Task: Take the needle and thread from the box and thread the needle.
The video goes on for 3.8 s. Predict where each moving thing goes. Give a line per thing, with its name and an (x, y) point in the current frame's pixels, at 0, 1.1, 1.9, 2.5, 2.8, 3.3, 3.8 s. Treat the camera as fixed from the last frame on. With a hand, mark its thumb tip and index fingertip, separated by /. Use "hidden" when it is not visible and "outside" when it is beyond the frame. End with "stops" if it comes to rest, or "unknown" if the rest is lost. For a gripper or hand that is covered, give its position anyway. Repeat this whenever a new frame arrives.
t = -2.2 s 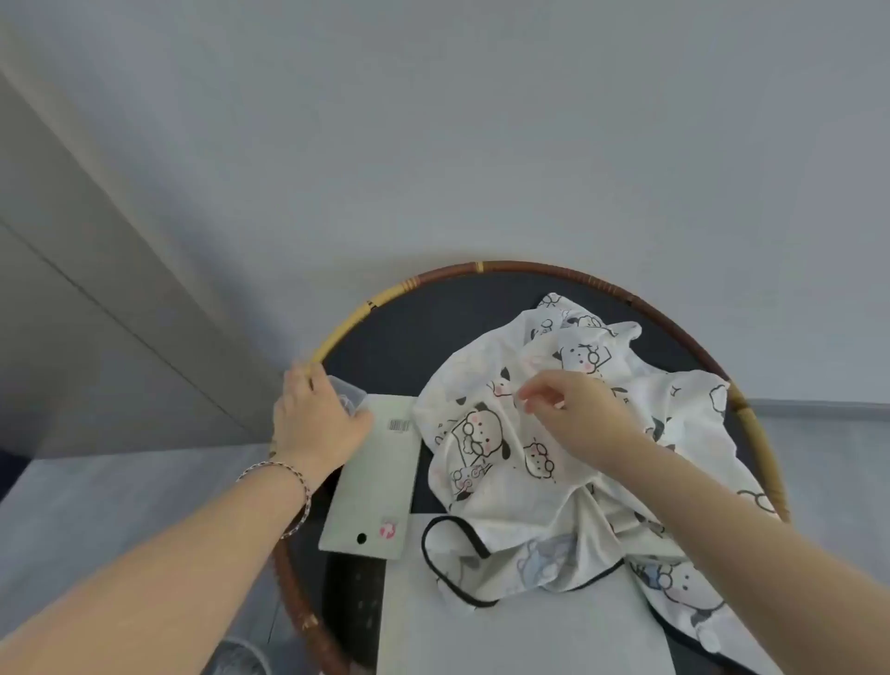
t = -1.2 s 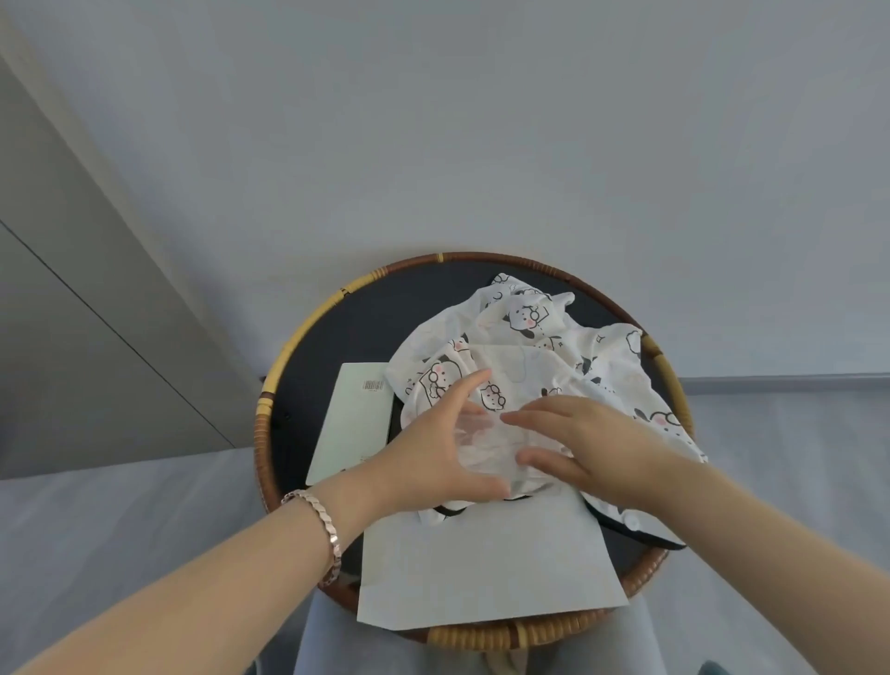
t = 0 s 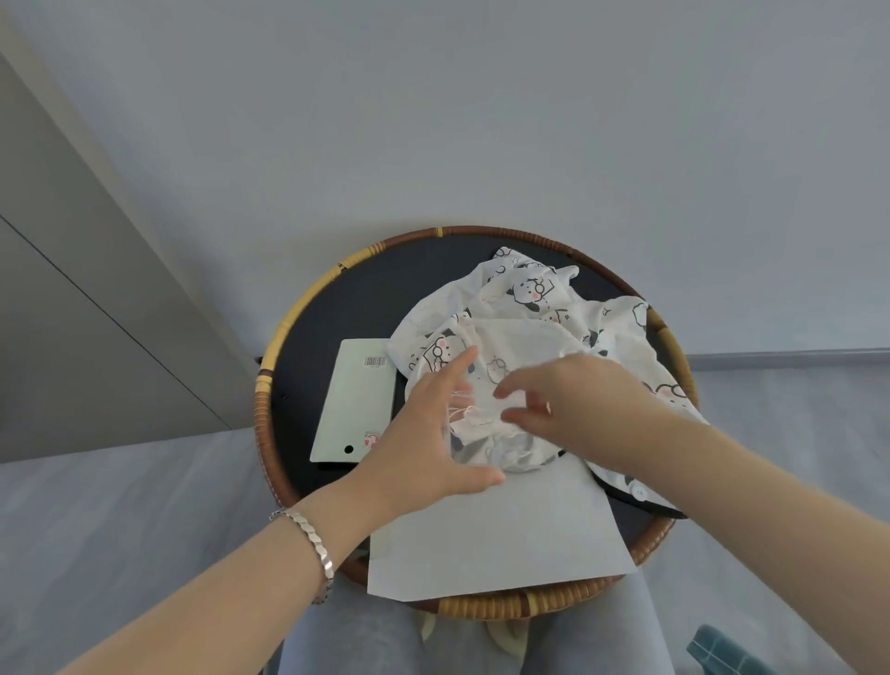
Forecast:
clear plastic hinged box: (480, 397) (290, 356) (310, 353) stops
needle with white thread: (466, 411) (545, 363) (538, 390) (505, 405) (490, 403) (469, 441) (454, 386)
left hand: (507, 471)/(483, 349) (334, 389)/(286, 340) (535, 394)/(536, 380) (476, 371)/(482, 378) (460, 376)/(468, 381) (432, 361)/(443, 362) (455, 346)/(467, 355)
right hand: (495, 395)/(482, 383) (540, 363)/(539, 377) (529, 380)/(533, 391) (527, 402)/(535, 392) (535, 388)/(535, 372) (529, 402)/(514, 398) (543, 384)/(530, 380)

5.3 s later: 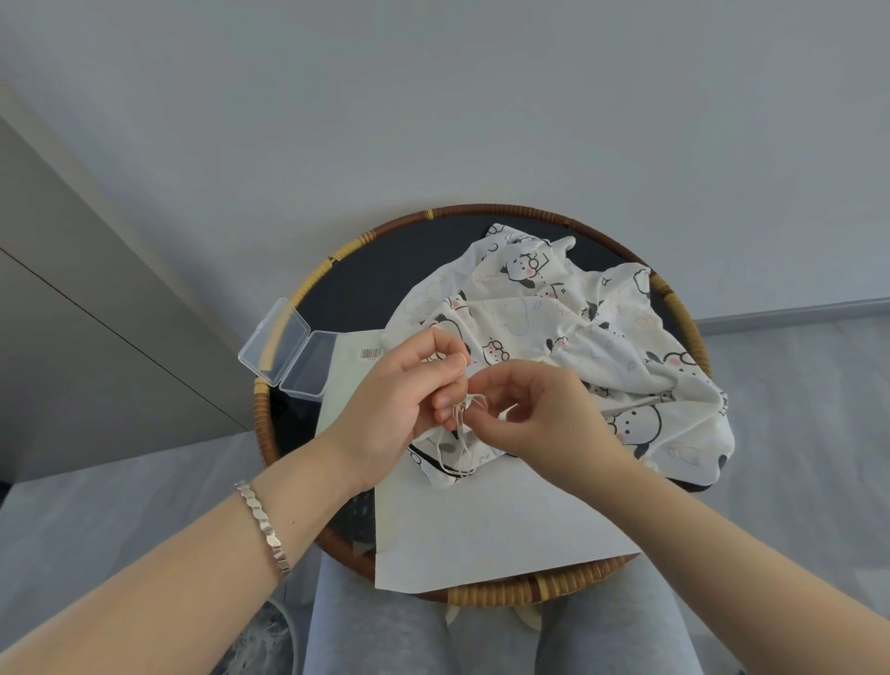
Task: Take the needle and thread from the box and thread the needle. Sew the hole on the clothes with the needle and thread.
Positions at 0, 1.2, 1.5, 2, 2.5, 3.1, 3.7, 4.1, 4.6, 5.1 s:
needle with white thread: (460, 425) (483, 337) (554, 342) (441, 397) (460, 385) (452, 385) (498, 377) (497, 366) (620, 502) (586, 514)
left hand: (457, 358)/(467, 372) (390, 391)/(390, 392) (554, 362)/(545, 320) (450, 375)/(455, 395) (454, 322)/(467, 340) (428, 331)/(444, 348) (374, 371)/(371, 352) (363, 360)/(372, 335) (582, 426)/(592, 418) (461, 373)/(465, 384)
right hand: (458, 412)/(455, 399) (615, 248)/(596, 260) (564, 255)/(566, 276) (640, 312)/(634, 304) (478, 372)/(473, 375) (471, 385)/(469, 373) (606, 335)/(585, 326) (648, 309)/(636, 304) (685, 295)/(652, 302) (537, 397)/(557, 391)

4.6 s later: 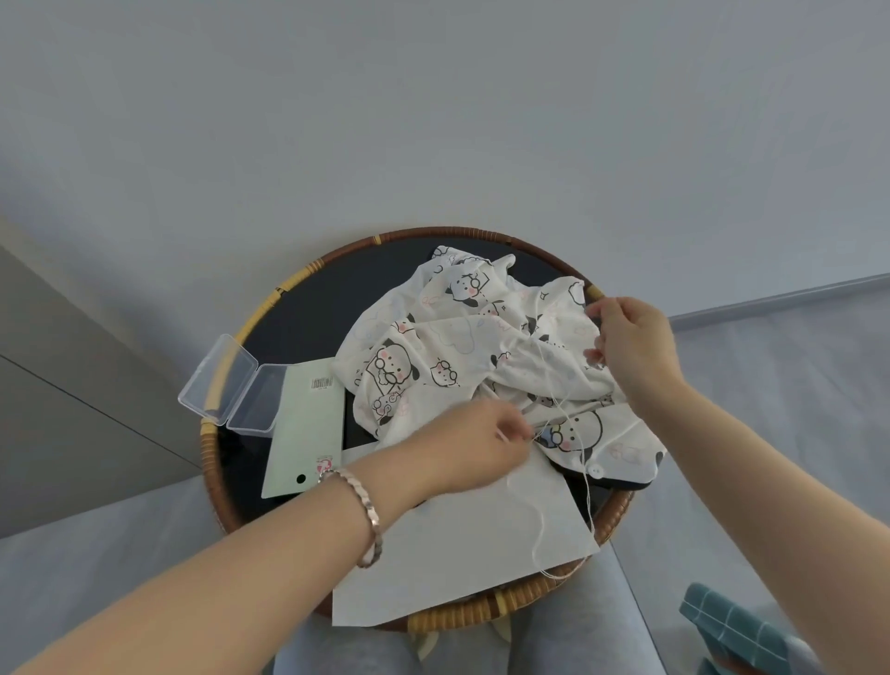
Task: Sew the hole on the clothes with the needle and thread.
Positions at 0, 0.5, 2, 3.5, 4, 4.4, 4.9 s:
needle with white thread: (563, 508) (537, 523) stops
white cartoon-print garment: (494, 362) (479, 361) (435, 381) stops
left hand: (522, 438)/(532, 429) (408, 395)/(414, 406) (418, 433)/(421, 437) (448, 445)/(432, 418) (378, 423)/(382, 443) (405, 478)/(403, 460) (475, 435)/(458, 432)
right hand: (607, 305)/(580, 314) (485, 413)/(503, 406) (483, 398)/(492, 396) (474, 411)/(519, 399) (484, 414)/(521, 406) (489, 428)/(526, 416) (483, 433)/(529, 416)

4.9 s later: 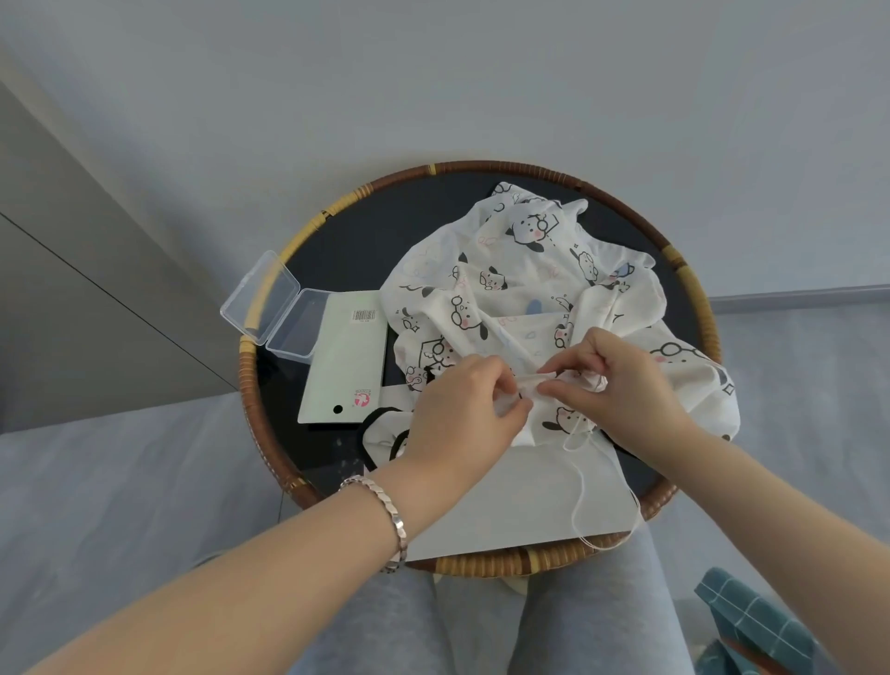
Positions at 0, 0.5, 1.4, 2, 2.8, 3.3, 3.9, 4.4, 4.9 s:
needle with white thread: (581, 490) (581, 490) (581, 490) (581, 490) (579, 510) (578, 511) (587, 541) (577, 516) (581, 493)
left hand: (531, 390)/(512, 384) (546, 409)/(535, 404) (536, 398)/(533, 401) (517, 385)/(511, 371) (509, 388)/(510, 385) (516, 392)/(520, 391) (516, 402)/(521, 398) (509, 379)/(516, 380) (512, 381)/(516, 384)
right hand: (539, 389)/(597, 377) (552, 385)/(601, 383) (556, 376)/(604, 379) (552, 359)/(597, 372) (548, 409)/(525, 426) (543, 408)/(517, 425) (528, 402)/(505, 422) (530, 408)/(492, 387) (517, 398)/(512, 400)

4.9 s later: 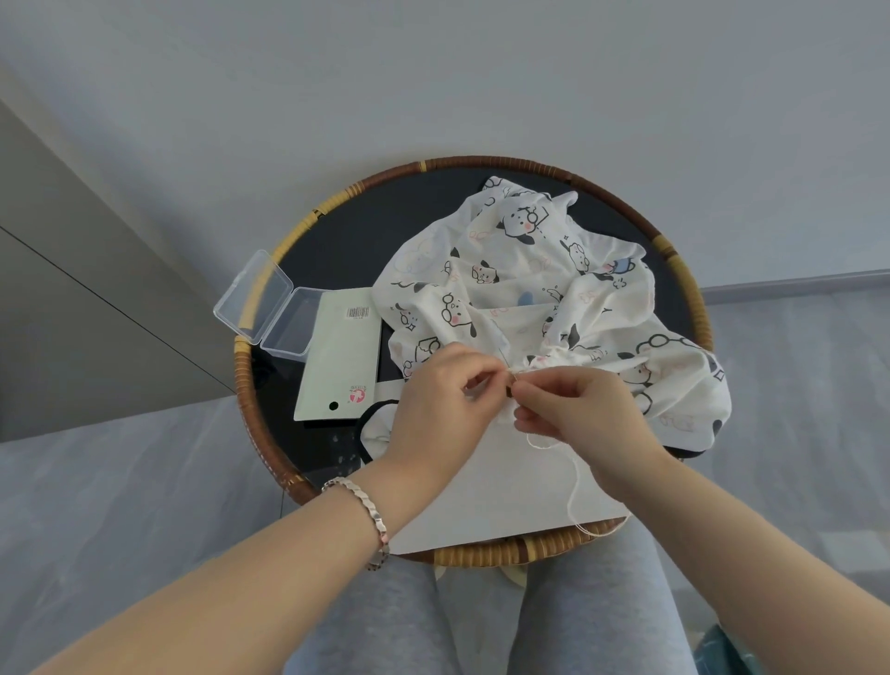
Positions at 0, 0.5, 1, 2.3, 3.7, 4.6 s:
needle with white thread: (574, 480) (573, 474) (572, 470) (549, 324) (544, 337) (515, 361)
left hand: (503, 372)/(508, 375) (506, 386)/(511, 385) (507, 366)/(519, 367) (489, 380)/(494, 388) (484, 390)/(495, 398) (490, 384)/(498, 390)
right hand: (509, 389)/(504, 390) (519, 352)/(517, 342) (512, 304)/(500, 309) (634, 251)/(621, 264) (625, 275)/(619, 280) (514, 339)/(523, 352)

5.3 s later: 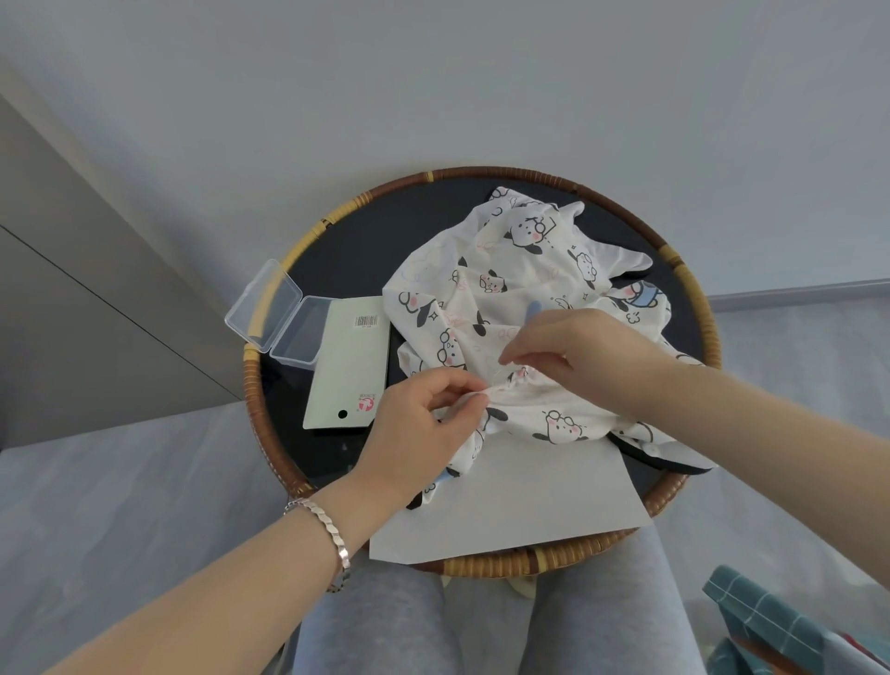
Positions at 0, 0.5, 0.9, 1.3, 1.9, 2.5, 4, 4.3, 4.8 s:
needle with white thread: (501, 373) (501, 376) (500, 378) (493, 390) (495, 386) (505, 359) (490, 353) (525, 349) (490, 355)
left hand: (484, 397)/(494, 385) (483, 396)/(492, 385) (480, 396)/(494, 387) (480, 396)/(498, 392) (495, 395)/(500, 384) (507, 366)/(507, 364) (487, 351)/(488, 361) (469, 348)/(468, 362) (478, 356)/(479, 366)
right hand: (517, 356)/(494, 360) (516, 361)/(494, 368) (519, 364)/(495, 370) (509, 382)/(490, 388) (507, 382)/(487, 383) (504, 373)/(504, 362) (481, 356)/(493, 361) (580, 336)/(579, 348) (495, 349)/(494, 342)

